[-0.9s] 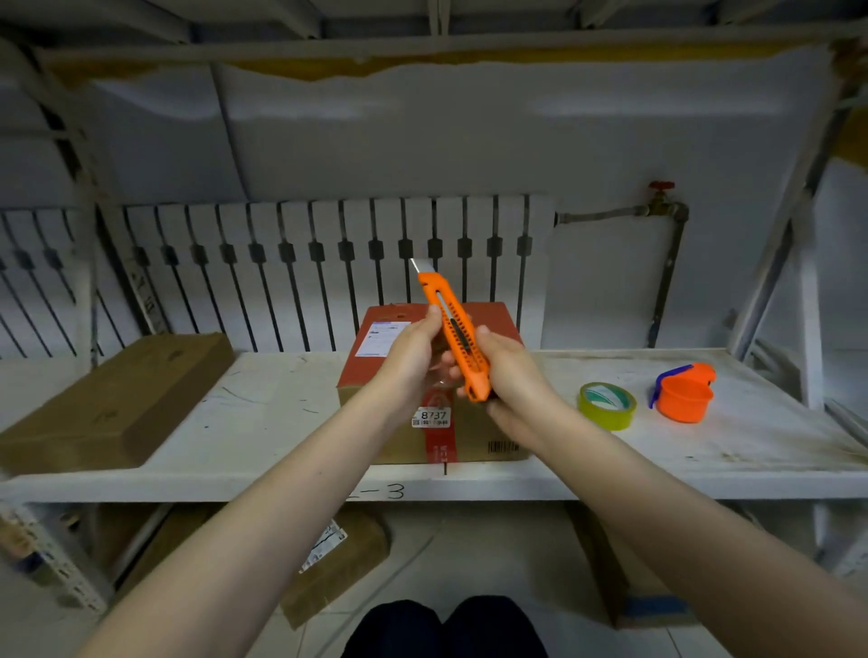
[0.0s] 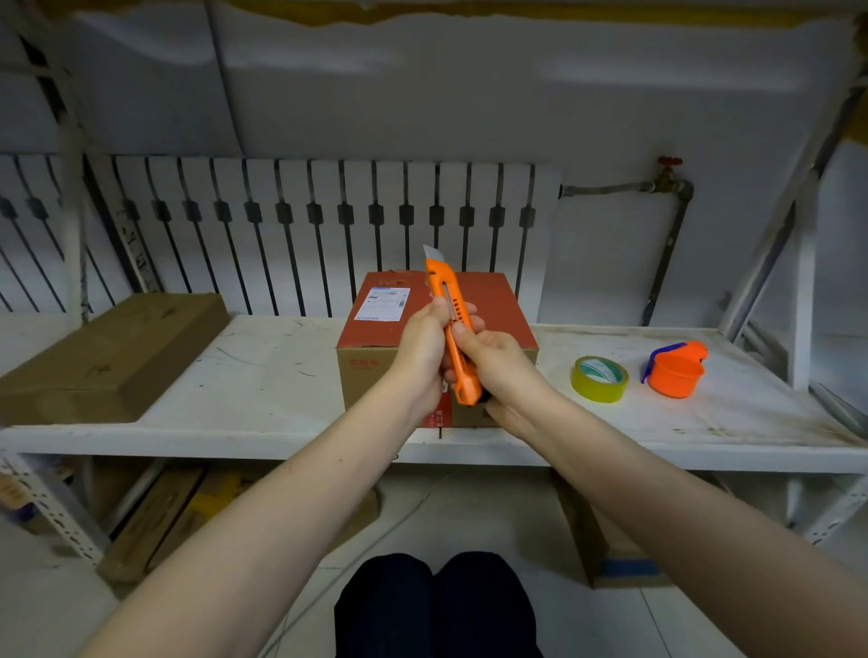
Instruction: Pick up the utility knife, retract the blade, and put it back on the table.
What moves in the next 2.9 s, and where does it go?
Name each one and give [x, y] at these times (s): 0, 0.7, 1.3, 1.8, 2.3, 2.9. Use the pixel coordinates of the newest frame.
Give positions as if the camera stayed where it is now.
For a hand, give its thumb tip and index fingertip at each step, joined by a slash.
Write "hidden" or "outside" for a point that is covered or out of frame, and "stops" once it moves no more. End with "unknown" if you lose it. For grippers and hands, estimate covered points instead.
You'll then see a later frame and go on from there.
orange utility knife: [453, 330] [455, 331] [448, 342] [457, 349] [550, 323] [554, 378]
left hand: [438, 295]/[474, 310] [438, 286]/[457, 289] [428, 299]/[448, 298] [437, 310]/[455, 308] [487, 304]/[480, 305] [481, 354]/[467, 318]
right hand: [453, 321]/[437, 343] [464, 325]/[450, 368] [452, 345]/[436, 375] [465, 364]/[456, 388] [552, 357]/[563, 352] [538, 388]/[564, 405]

